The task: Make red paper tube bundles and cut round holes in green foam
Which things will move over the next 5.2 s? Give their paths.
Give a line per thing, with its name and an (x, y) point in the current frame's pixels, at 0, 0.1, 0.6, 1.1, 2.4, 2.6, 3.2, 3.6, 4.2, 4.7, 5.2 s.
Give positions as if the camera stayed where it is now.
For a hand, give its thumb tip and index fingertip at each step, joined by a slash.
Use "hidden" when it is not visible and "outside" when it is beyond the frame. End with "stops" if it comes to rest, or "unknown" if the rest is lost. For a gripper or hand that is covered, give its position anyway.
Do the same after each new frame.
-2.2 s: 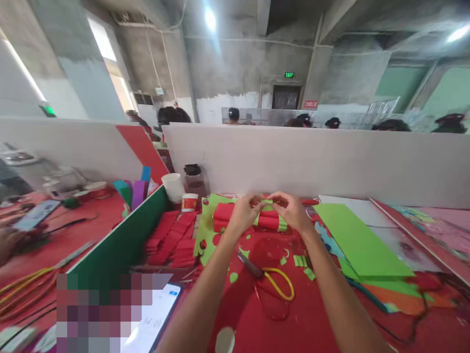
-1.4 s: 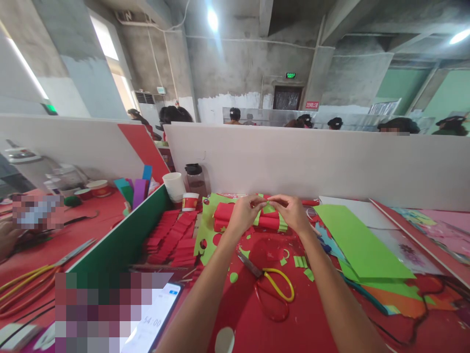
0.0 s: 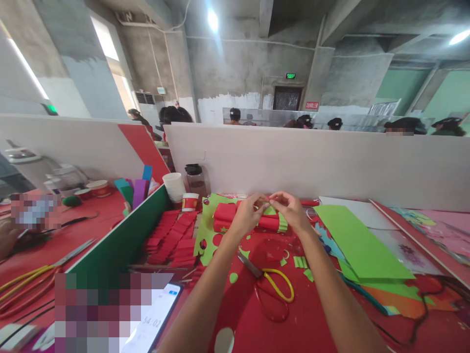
pleated green paper strip: (269, 208) (268, 205) (267, 201) (268, 201) (270, 202) (269, 201) (269, 200) (269, 200) (267, 202) (266, 200) (268, 198)

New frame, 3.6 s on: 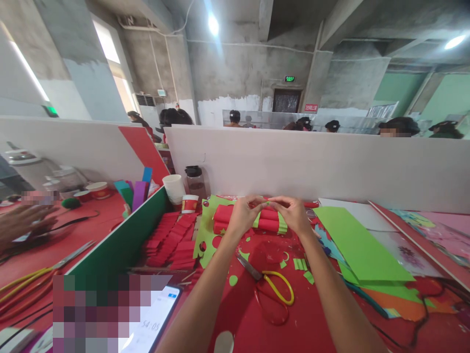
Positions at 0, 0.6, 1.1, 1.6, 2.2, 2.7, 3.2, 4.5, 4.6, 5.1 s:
pleated green paper strip: (268, 202) (267, 204) (266, 202) (267, 200) (268, 202) (266, 206) (266, 206) (254, 204) stops
left hand: (267, 204)/(269, 204) (268, 205)/(267, 206) (267, 204)/(268, 200) (266, 203)/(268, 202) (268, 204)/(268, 209) (269, 208)/(264, 213) (268, 205)/(265, 213) (240, 196)/(233, 196) (237, 194)/(230, 195) (228, 191)/(221, 193)
right hand: (270, 203)/(268, 204) (269, 205)/(268, 207) (270, 201)/(268, 200) (268, 203)/(267, 200) (271, 200)/(268, 202) (267, 204)/(266, 206) (270, 206)/(265, 204) (274, 218)/(273, 213) (275, 219)/(274, 213) (282, 229)/(283, 227)

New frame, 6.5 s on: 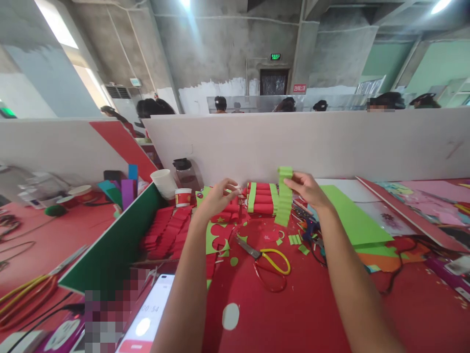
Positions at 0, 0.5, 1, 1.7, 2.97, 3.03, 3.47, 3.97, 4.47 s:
pleated green paper strip: (284, 195) (319, 176) (312, 182) (299, 193) (297, 195) (297, 194) (297, 194) (287, 226) (280, 237)
left hand: (240, 191)/(239, 188) (233, 199)/(233, 200) unknown
right hand: (284, 182)/(281, 183) (329, 165)/(331, 163) (313, 173)/(313, 172) (298, 184)/(295, 178) (294, 189)/(287, 180) (294, 188)/(288, 180) (293, 188)/(287, 181) (278, 220)/(274, 213) (256, 202)/(252, 193)

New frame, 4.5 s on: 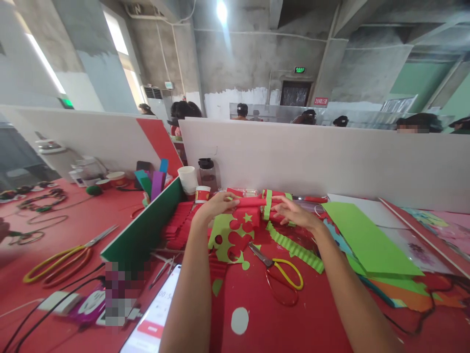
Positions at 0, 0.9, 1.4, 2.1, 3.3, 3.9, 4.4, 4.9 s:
red paper tube assembly with green star: (248, 209) (274, 197) (275, 192) (275, 185) (275, 214) (288, 202) (289, 205) (286, 210)
left hand: (244, 203)/(239, 204) (261, 189)/(264, 188) (264, 191)/(265, 187) (263, 194)/(262, 185) (265, 195)/(268, 193) (277, 209)/(278, 193) (286, 202)/(286, 189) (279, 200)/(277, 196)
right hand: (276, 209)/(271, 200) (286, 196)/(283, 190) (281, 201)/(281, 185) (287, 195)/(287, 191) (283, 211)/(275, 197) (299, 199)/(297, 189) (301, 199)/(299, 187) (303, 192)/(291, 193)

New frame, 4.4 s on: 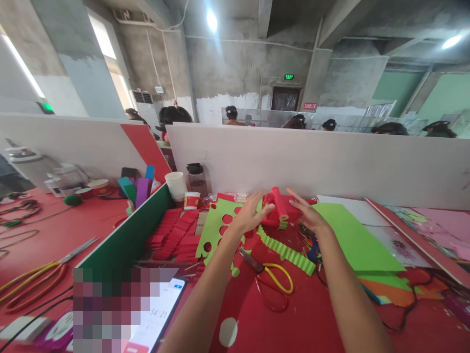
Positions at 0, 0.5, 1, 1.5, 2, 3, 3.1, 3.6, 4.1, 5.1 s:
red paper tube assembly with green star: (278, 209) (276, 213) (268, 210) (272, 212) (268, 209) (265, 204) (264, 204) (270, 200) (258, 222) (265, 253)
single red paper tube: (247, 223) (247, 223) (247, 223) (247, 223) (247, 223) (247, 223) (247, 223) (247, 223) (248, 218) (249, 213)
left hand: (273, 206)/(273, 193) (267, 204)/(265, 200) (258, 201)/(256, 199) (266, 207)/(265, 202) (264, 200)/(263, 205) (262, 192)/(260, 198) (261, 192)/(261, 197) (252, 189)/(251, 187) (258, 206)/(258, 200) (253, 226)/(247, 216)
right hand: (290, 202)/(288, 190) (291, 194)/(280, 196) (279, 208)/(277, 202) (281, 196)/(277, 195) (269, 204)/(270, 189) (267, 203)/(259, 191) (267, 203)/(259, 191) (278, 192)/(273, 186) (272, 201)/(265, 196) (270, 241)/(259, 228)

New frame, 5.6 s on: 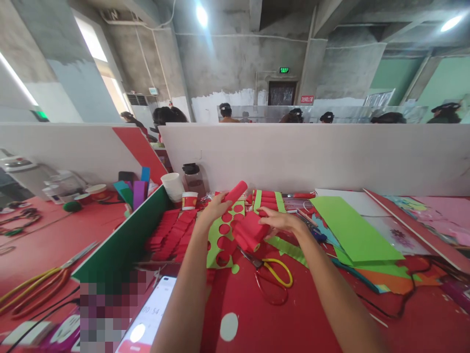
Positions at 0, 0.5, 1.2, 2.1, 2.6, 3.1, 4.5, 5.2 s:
pleated green paper strip: (289, 249) (289, 249) (289, 249) (283, 241) (263, 211) (269, 214) (266, 214) (257, 202)
red paper tube assembly with green star: (250, 231) (239, 239) stops
single red paper tube: (235, 193) (238, 205) (242, 224) (240, 216) (245, 200) (246, 207) (247, 205) (246, 200)
right hand: (258, 222)/(254, 212) (246, 230)/(250, 228) (252, 230)/(247, 219) (270, 227)/(258, 220) (263, 201)/(263, 184) (259, 202)/(260, 193) (256, 207)/(256, 189) (260, 204)/(255, 200)

